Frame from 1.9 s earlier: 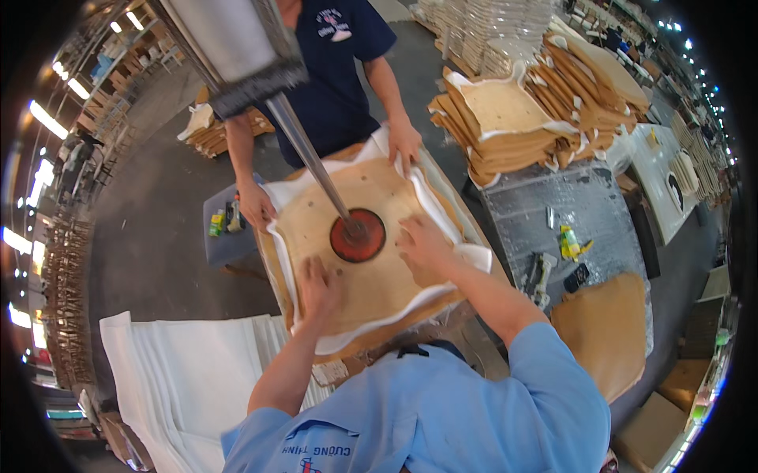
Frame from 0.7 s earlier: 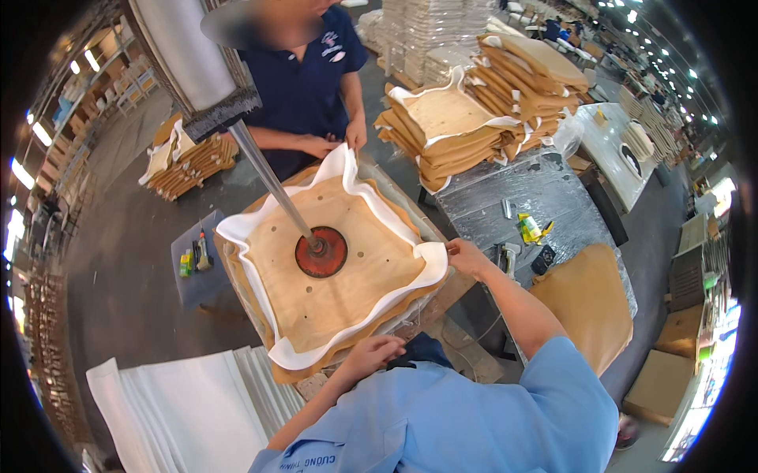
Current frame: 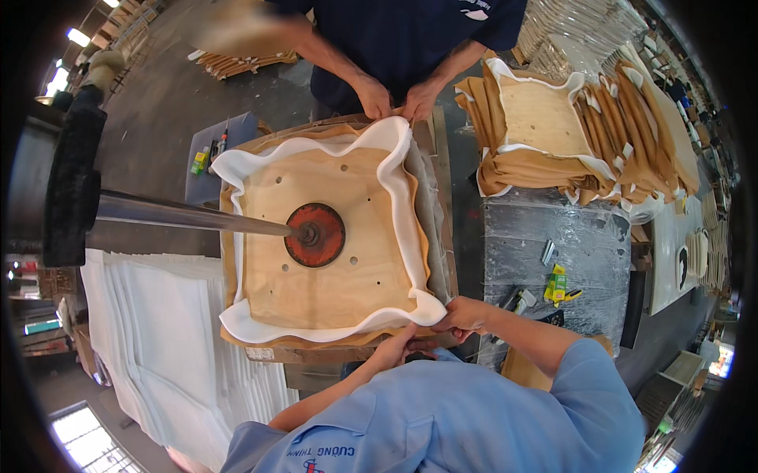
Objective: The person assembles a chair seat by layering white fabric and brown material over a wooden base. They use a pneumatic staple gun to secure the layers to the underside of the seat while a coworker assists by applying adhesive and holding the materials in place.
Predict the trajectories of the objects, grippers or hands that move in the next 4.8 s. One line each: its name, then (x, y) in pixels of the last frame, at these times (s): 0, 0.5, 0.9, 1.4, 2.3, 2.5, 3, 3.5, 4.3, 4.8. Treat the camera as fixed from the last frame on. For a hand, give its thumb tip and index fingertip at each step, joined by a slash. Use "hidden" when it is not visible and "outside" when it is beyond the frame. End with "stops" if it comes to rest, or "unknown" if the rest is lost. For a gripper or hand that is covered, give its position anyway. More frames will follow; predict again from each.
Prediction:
wooden chair seat with white padding and brown cover: (322, 242) (319, 239) (320, 248) (320, 242) (303, 252) (302, 251) (328, 242) (319, 246) (320, 244) (324, 252)
left hand: (415, 323)/(428, 325) (413, 315)/(425, 322) (411, 316)/(418, 339) (259, 335)/(257, 333) (256, 322)/(257, 336) (252, 322)/(251, 336) (307, 361)/(326, 366) (298, 327)/(303, 345) (271, 327)/(281, 346) (268, 325)/(277, 341)
right hand: (429, 326)/(439, 329) (423, 321)/(434, 336) (431, 319)/(438, 335) (434, 324)/(431, 338) (264, 326)/(264, 346) (258, 325)/(261, 347) (401, 315)/(382, 334) (376, 317)/(373, 339) (417, 301)/(415, 323) (401, 313)/(392, 328)

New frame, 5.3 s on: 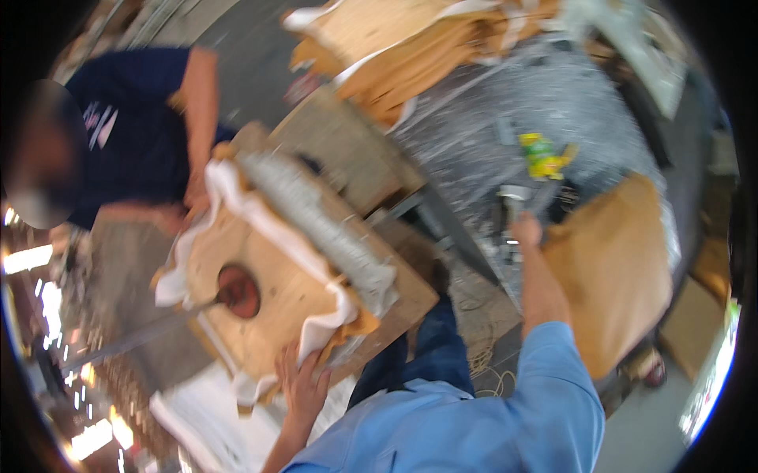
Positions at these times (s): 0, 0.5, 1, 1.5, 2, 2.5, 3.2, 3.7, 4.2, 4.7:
wooden chair seat with white padding and brown cover: (258, 290) (258, 284) (264, 278) (262, 279) (268, 276) (269, 276) (272, 278) (264, 288) (262, 288) (263, 280)
gray pneumatic staple gun: (512, 215) (512, 215) (465, 342) (384, 354) (349, 322) (342, 321) (340, 321) (343, 318) (337, 315) (330, 335)
left hand: (330, 372)/(319, 354) (332, 360)/(324, 350) (346, 329)/(336, 323) (326, 311)/(323, 307) (332, 304)/(329, 300) (335, 311)/(333, 303) (332, 310)/(333, 303) (323, 402)/(325, 393) (309, 373)/(302, 368) (295, 354)/(292, 354)
right hand: (510, 218)/(520, 211) (504, 215)/(523, 201) (453, 332)/(464, 312) (378, 358)/(386, 340) (351, 326)/(357, 318) (341, 319)/(351, 313) (344, 323)/(348, 313) (337, 319)/(349, 308) (333, 319)/(347, 309) (329, 338)/(342, 330)

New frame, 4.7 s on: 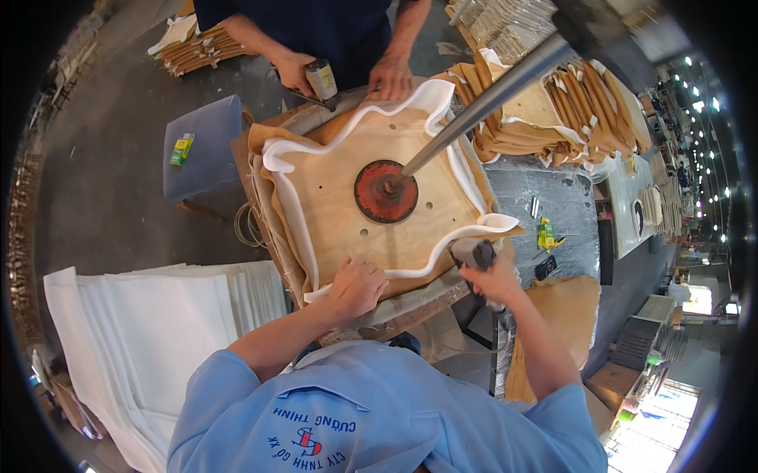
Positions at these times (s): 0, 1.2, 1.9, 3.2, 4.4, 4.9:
gray pneumatic staple gun: (478, 264) (460, 309) (482, 263) (472, 260) (469, 273) (466, 282)
left hand: (385, 283)/(378, 283) (419, 276)/(413, 266) (445, 254)/(441, 248) (438, 265)/(429, 261) (430, 276)/(421, 268) (427, 273)/(422, 264)
right hand: (460, 270)/(467, 268) (445, 305)/(449, 296) (464, 268)/(469, 269) (456, 268)/(464, 266) (450, 279)/(458, 281) (449, 286)/(455, 285)

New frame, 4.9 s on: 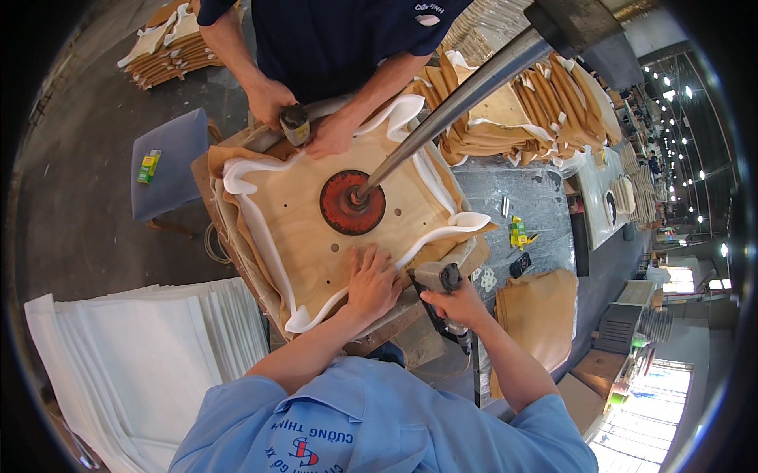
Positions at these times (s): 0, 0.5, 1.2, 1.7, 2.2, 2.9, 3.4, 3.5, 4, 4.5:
gray pneumatic staple gun: (439, 290) (434, 284) (432, 293) (426, 286) (424, 288) (419, 296) (413, 300) (413, 300) (412, 302) (406, 299)
left hand: (400, 283)/(394, 274) (399, 279)/(395, 271) (396, 284)/(389, 281) (389, 287)/(381, 282) (389, 285)/(384, 278) (380, 283)/(379, 275) (383, 282)/(381, 275) (382, 288)/(380, 271) (378, 292)/(370, 255) (372, 291)/(371, 255)
right hand: (423, 296)/(429, 294) (414, 288)/(424, 284) (414, 298)/(421, 299) (410, 294)/(419, 294) (408, 293)/(418, 295) (402, 302)/(410, 301) (397, 306)/(405, 307) (396, 303)/(404, 302) (393, 306)/(402, 309) (386, 305)/(396, 308)

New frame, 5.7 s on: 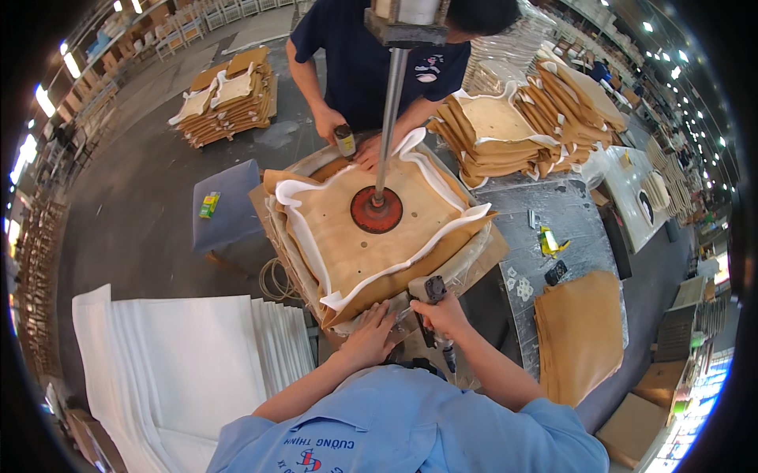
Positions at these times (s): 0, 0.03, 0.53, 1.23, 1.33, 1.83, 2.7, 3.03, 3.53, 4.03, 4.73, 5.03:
gray pneumatic staple gun: (429, 302) (429, 299) (431, 302) (426, 308) (425, 307) (430, 304) (431, 301) (431, 300) (432, 300) (438, 300) (420, 341) (453, 315)
left hand: (393, 342)/(394, 312) (393, 342)/(395, 312) (353, 335)/(360, 324) (325, 296)/(321, 275) (324, 298)/(317, 274) (328, 305)/(319, 278) (328, 309)/(320, 279) (328, 311)/(320, 279) (329, 314)/(321, 282) (317, 305)/(319, 274) (382, 319)/(385, 302) (378, 309)/(385, 291)
right hand: (410, 304)/(418, 306) (411, 303)/(418, 305) (412, 303)/(423, 298) (407, 302)/(416, 302) (408, 302)/(416, 302) (411, 302)/(422, 299) (412, 302)/(421, 296) (412, 301)/(422, 294) (413, 302)/(423, 295) (420, 296)/(428, 298) (404, 345)/(411, 341) (435, 310)/(442, 312)

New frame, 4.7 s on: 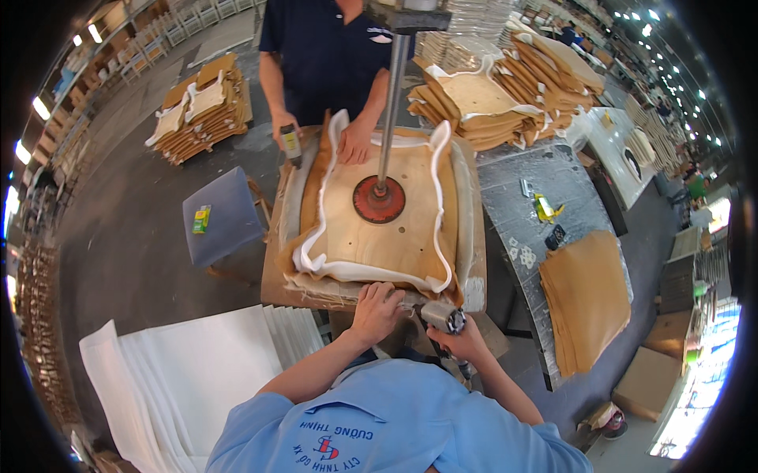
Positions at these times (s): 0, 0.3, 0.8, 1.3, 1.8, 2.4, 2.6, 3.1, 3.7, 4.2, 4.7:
gray pneumatic staple gun: (442, 326) (469, 296) (479, 275) (484, 264) (472, 249) (470, 247) (467, 246) (444, 279) (430, 281) (478, 268) (473, 246)
left hand: (400, 310)/(402, 292) (396, 300)/(400, 282) (450, 262)/(445, 255) (447, 252)/(442, 255) (448, 249)/(445, 251) (414, 287)/(407, 283) (407, 288)/(401, 286) (406, 277)/(402, 279) (407, 277)/(405, 277) (447, 255)/(440, 247) (447, 247)/(444, 242)
right hand: (427, 332)/(432, 327) (451, 293)/(457, 294) (465, 274)/(470, 275) (470, 269)/(473, 270) (462, 255)/(465, 254) (455, 252)/(462, 249) (454, 251)/(463, 248) (428, 283)/(434, 283) (413, 284)/(422, 280) (462, 267)/(466, 268) (459, 250)/(464, 252)

